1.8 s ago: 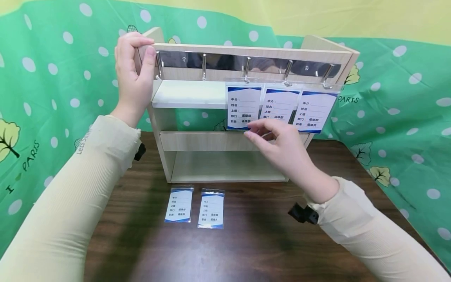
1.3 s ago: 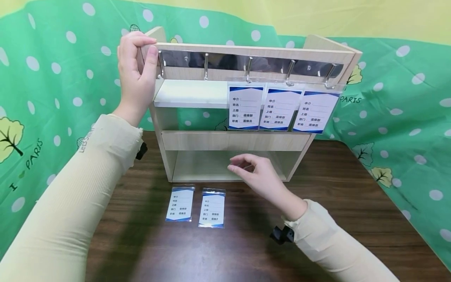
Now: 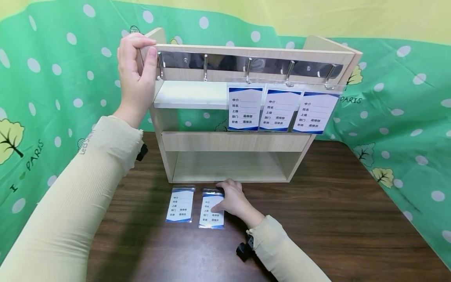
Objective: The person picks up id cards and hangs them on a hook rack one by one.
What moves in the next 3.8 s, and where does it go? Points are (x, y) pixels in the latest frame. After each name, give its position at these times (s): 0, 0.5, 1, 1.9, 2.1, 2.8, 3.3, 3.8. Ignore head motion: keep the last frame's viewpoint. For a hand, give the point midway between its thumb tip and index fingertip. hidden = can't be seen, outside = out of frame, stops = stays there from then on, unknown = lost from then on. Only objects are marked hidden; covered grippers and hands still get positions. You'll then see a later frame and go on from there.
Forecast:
blue and white ID card: (212, 209) (212, 209) (214, 207) (218, 194) (216, 183) (218, 157) (210, 122) (204, 108)
right hand: (220, 199) (220, 199) (222, 197) (230, 178) (231, 166) (230, 131) (222, 99) (216, 81)

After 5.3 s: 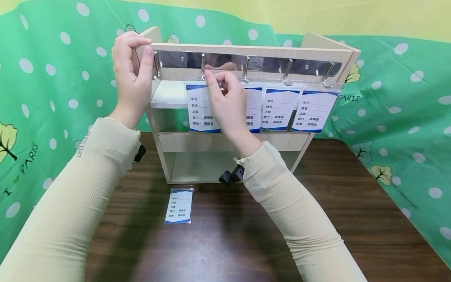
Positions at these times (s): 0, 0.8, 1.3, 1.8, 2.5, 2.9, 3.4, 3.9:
right hand: (214, 77) (226, 87) (220, 127) (216, 151) (200, 176) (189, 200) (187, 220) (190, 222)

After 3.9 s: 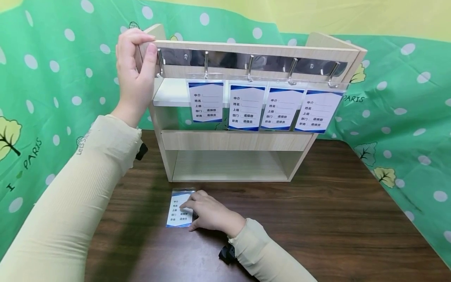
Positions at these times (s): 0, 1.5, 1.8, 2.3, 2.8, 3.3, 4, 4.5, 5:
blue and white ID card: (180, 209) (183, 215) (191, 213) (193, 213) (199, 215) (203, 214) (210, 211) (216, 212) (215, 199)
right hand: (191, 220) (197, 231) (204, 220) (199, 219) (203, 218) (207, 218) (208, 212) (213, 209) (212, 189)

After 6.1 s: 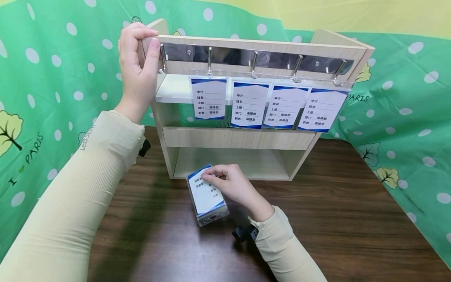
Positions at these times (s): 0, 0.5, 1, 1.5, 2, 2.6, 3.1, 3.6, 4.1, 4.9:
blue and white ID card: (207, 195) (199, 178) (201, 174) (195, 167) (194, 143) (183, 114) (172, 97) (167, 100) (166, 103) (167, 105)
right hand: (209, 178) (214, 168) (220, 158) (218, 168) (211, 154) (194, 124) (180, 104) (174, 103) (171, 82) (175, 80)

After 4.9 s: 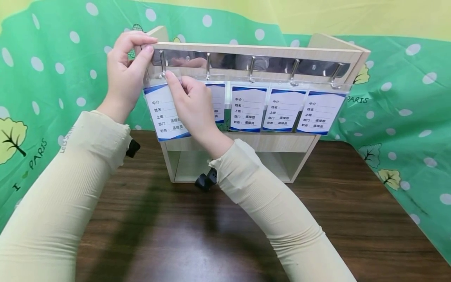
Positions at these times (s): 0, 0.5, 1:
right hand: (175, 85) (180, 85) (178, 100)

